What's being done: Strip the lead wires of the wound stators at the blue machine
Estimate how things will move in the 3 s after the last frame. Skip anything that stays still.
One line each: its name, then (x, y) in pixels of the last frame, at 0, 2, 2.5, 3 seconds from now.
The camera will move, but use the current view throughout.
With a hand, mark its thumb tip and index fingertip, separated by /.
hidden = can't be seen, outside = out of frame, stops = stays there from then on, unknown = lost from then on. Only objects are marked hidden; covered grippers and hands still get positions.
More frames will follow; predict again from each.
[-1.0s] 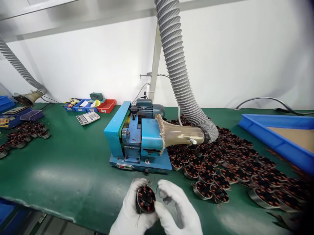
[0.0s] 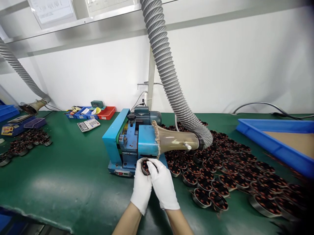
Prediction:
copper-wound stator: (147, 167) (150, 171) (152, 180) (146, 196)
left hand: (154, 169)/(148, 161) (150, 170)/(147, 163) (153, 179)/(147, 170) (157, 207)/(145, 179)
right hand: (151, 164)/(145, 163) (146, 167)/(146, 162) (148, 176)/(147, 170) (171, 189)/(155, 184)

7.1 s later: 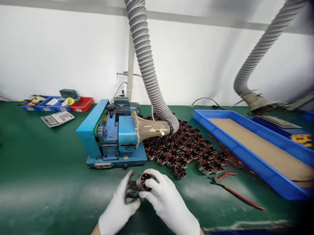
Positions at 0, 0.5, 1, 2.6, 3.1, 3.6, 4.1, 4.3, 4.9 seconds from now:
copper-wound stator: (145, 182) (136, 194) (131, 171) (132, 186) (135, 189) (127, 162) (128, 154) (128, 167) (130, 181)
left hand: (133, 203)/(132, 174) (140, 205)/(139, 176) (136, 178)/(131, 162) (146, 197)/(137, 172) (139, 197)/(136, 176) (130, 162)/(126, 154) (133, 155)/(128, 147) (134, 168)/(129, 157) (136, 183)/(129, 169)
right hand: (145, 191)/(143, 186) (136, 180)/(134, 174) (138, 162)/(136, 158) (143, 178)/(144, 179) (144, 161)/(143, 159) (130, 157)/(126, 154) (131, 149)/(126, 149) (132, 159)/(128, 159) (144, 153)/(143, 150)

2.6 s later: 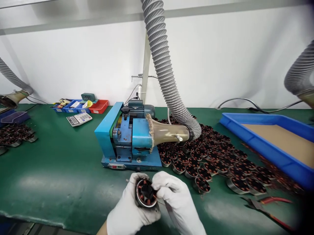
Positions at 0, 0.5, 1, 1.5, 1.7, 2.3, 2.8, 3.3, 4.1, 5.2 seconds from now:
copper-wound stator: (146, 193) (150, 197) (140, 166) (142, 158) (142, 171) (144, 187) (142, 160) (143, 166) (117, 185) hidden
left hand: (161, 207)/(151, 178) (153, 206)/(150, 182) (144, 167)/(140, 157) (147, 159)/(142, 151) (148, 174)/(143, 161) (149, 189)/(143, 173) (147, 164)/(142, 153) (148, 169)/(142, 158) (120, 189)/(124, 173) unknown
right hand: (158, 186)/(160, 187) (160, 168)/(158, 165) (144, 161)/(139, 157) (146, 153)/(140, 153) (146, 164)/(141, 163) (160, 160)/(159, 155) (143, 155)/(142, 154) (144, 161)/(142, 160) (132, 190)/(131, 192) (198, 187)/(203, 186)

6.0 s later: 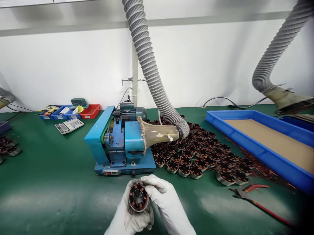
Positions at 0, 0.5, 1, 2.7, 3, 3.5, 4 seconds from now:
copper-wound stator: (138, 198) (145, 200) (139, 174) (141, 201) (143, 202) (138, 185) (136, 163)
left hand: (134, 177)/(141, 182) (151, 209)/(141, 186) (140, 174)/(135, 167) (152, 206)/(142, 184) (147, 212)/(141, 184) (140, 187)/(137, 171) (139, 165)/(135, 155)
right hand: (142, 186)/(141, 183) (142, 183)/(143, 181) (133, 174)/(135, 166) (155, 185)/(155, 188) (151, 181)/(147, 177) (142, 183)/(142, 173) (136, 158)/(134, 157)

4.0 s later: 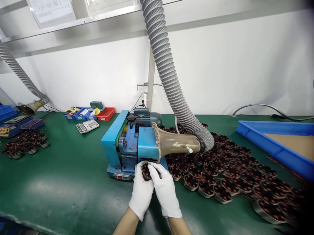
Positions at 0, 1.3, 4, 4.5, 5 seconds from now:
copper-wound stator: (148, 172) (154, 214) hidden hidden hidden
copper-wound stator: (191, 182) (191, 182) (162, 215) (156, 231) (153, 228)
left hand: (151, 174)/(147, 163) (159, 222)/(154, 196) (167, 233)/(156, 196) (164, 223)/(153, 209) (162, 227)/(151, 206)
right hand: (149, 166)/(146, 165) (152, 185)/(151, 184) outside/(161, 226) (182, 195)/(179, 204) (165, 195)/(166, 205)

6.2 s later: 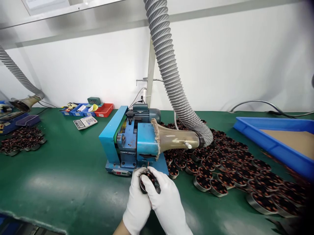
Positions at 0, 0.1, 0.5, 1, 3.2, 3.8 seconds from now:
copper-wound stator: (148, 183) (146, 176) (147, 167) (147, 166) (150, 193) (149, 208)
left hand: (146, 179)/(145, 171) (147, 174)/(145, 167) (151, 168)/(147, 159) (151, 168)/(147, 159) (149, 194)/(142, 178) (158, 217)/(150, 183)
right hand: (145, 176)/(146, 169) (145, 170)/(144, 166) (149, 162)/(144, 162) (149, 161)/(144, 162) (145, 193)/(146, 180) (152, 192)/(152, 192)

